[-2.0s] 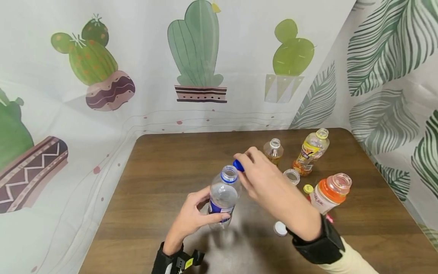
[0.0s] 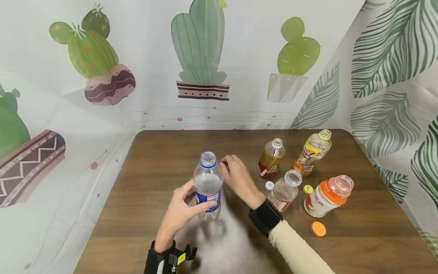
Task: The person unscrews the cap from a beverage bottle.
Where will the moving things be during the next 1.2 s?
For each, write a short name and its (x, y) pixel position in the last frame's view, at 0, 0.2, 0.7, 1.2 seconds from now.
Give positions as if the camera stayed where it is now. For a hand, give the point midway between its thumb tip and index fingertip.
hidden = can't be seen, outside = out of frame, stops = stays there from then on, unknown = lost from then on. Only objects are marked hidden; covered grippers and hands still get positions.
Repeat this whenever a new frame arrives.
left hand: (208, 190) (205, 186) (204, 183) unknown
right hand: (218, 163) (214, 159) (201, 174) unknown

